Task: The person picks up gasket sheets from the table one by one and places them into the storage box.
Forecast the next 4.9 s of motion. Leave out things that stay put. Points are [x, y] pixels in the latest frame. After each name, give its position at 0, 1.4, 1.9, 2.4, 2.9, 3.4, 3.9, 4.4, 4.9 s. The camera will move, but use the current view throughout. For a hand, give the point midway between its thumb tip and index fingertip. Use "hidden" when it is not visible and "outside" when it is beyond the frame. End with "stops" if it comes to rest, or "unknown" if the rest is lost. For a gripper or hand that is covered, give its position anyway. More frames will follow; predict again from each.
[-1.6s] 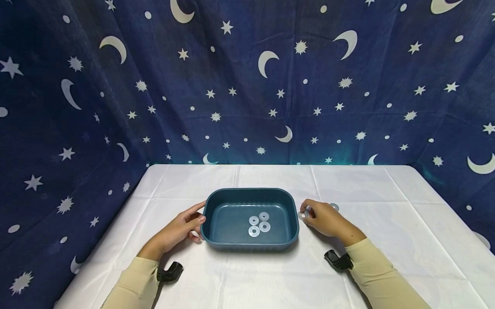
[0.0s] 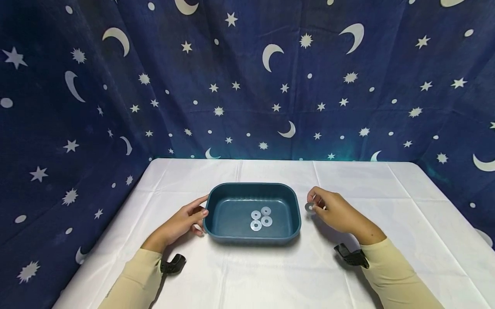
silver metal washer: [309, 207] [253, 216] [242, 222] [243, 223] stops
right hand: [314, 206] [254, 216] [244, 220] [245, 221] [243, 220] [263, 210] [296, 196] [313, 195] [316, 203]

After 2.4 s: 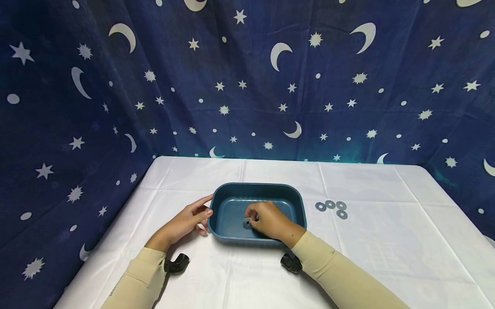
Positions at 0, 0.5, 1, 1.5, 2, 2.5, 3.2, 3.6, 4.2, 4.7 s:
right hand: [249, 222] [248, 220] [269, 211] [302, 198] [319, 197] [322, 205] [323, 209] stops

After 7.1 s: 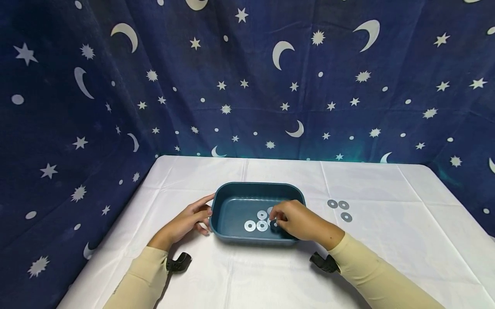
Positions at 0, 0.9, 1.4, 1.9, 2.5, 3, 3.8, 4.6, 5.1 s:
right hand: [275, 223] [276, 228] [277, 215] [312, 201] [342, 198] [344, 206] [347, 210] [346, 209] [343, 205]

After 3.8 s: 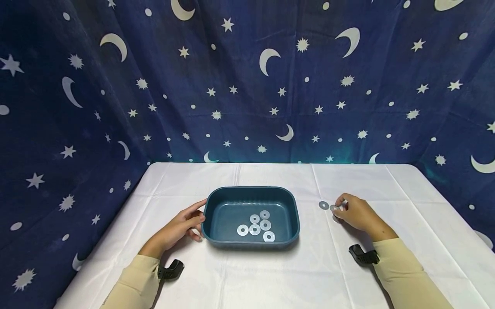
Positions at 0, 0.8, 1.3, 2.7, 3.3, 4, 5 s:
silver metal washer: [336, 208] [336, 209] [329, 208] [298, 217] [284, 222] [270, 223] [249, 208]
right hand: [338, 210] [337, 210] [333, 205] [302, 217] [287, 224] [270, 221] [251, 207]

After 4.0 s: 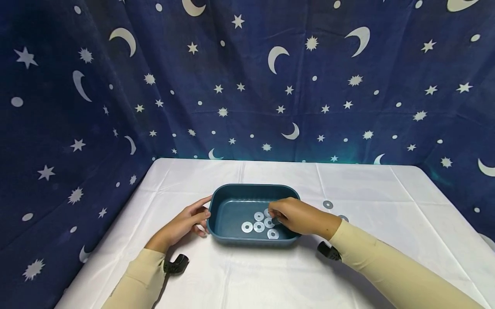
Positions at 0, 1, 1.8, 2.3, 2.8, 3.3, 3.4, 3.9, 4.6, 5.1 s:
silver metal washer: [275, 221] [254, 205] [246, 213] [247, 218] stops
right hand: [276, 219] [256, 205] [249, 212] [250, 209] [271, 201] [307, 197] [314, 197] [338, 206] [346, 222] [346, 221]

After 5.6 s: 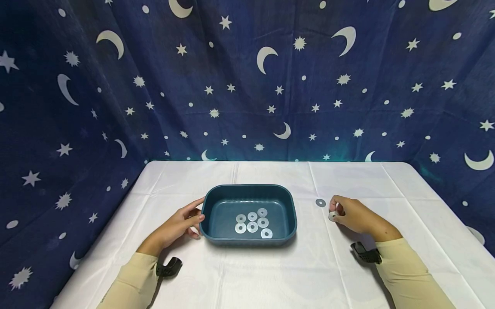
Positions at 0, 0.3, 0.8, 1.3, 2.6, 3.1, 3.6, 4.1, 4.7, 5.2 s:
silver metal washer: [333, 215] [331, 214] [324, 207] [308, 205] [269, 214] [271, 218] stops
right hand: [335, 217] [333, 215] [325, 208] [309, 204] [270, 214] [271, 216] [272, 216] [273, 204] [309, 200] [326, 194]

